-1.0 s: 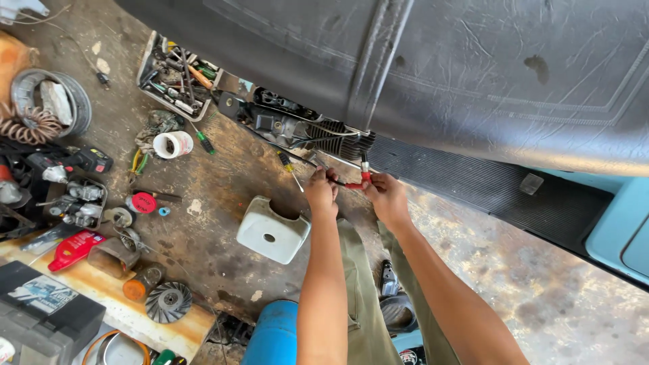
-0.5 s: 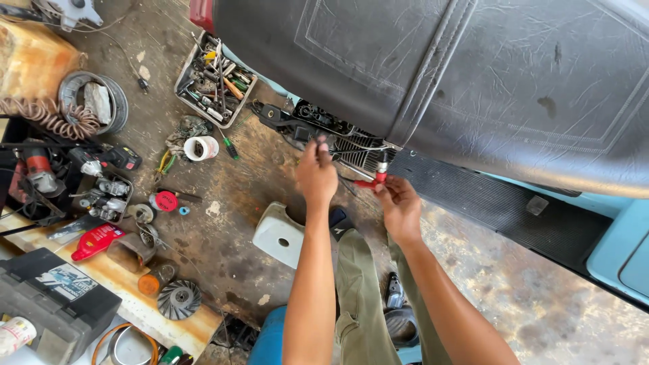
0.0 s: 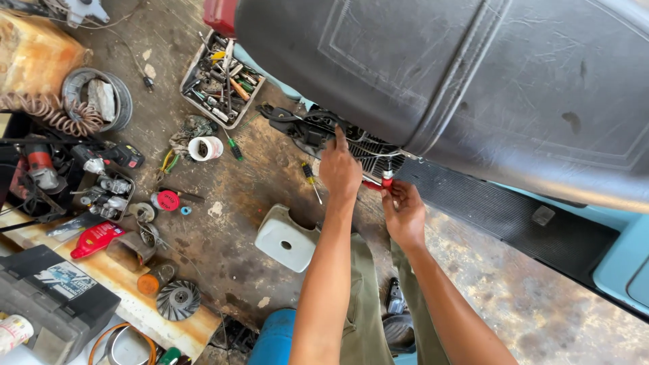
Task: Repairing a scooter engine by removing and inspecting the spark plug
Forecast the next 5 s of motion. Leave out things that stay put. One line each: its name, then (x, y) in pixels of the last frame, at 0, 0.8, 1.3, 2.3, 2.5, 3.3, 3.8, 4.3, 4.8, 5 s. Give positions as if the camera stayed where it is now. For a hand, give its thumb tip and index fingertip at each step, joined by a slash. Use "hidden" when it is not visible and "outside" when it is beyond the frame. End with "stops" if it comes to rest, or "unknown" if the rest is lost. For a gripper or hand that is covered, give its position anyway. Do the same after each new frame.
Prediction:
red spark plug cap with spark plug: (385, 182) (392, 180) (384, 174) (380, 174) (379, 176) (403, 175) stops
left hand: (346, 148)/(336, 127) (300, 134)/(290, 125) (288, 114)/(280, 112) (292, 120)/(282, 109) (293, 123)/(282, 112) (391, 128)/(345, 88) (426, 115)/(376, 71) (427, 109)/(375, 66) (421, 111)/(368, 68) (425, 114)/(370, 70)
right hand: (383, 193)/(391, 183) (391, 190)/(400, 182) (387, 184)/(396, 174) (382, 177)/(384, 178) (383, 178)/(385, 175) (521, 175)/(479, 186) (542, 172)/(495, 187) (535, 168)/(503, 186) stops

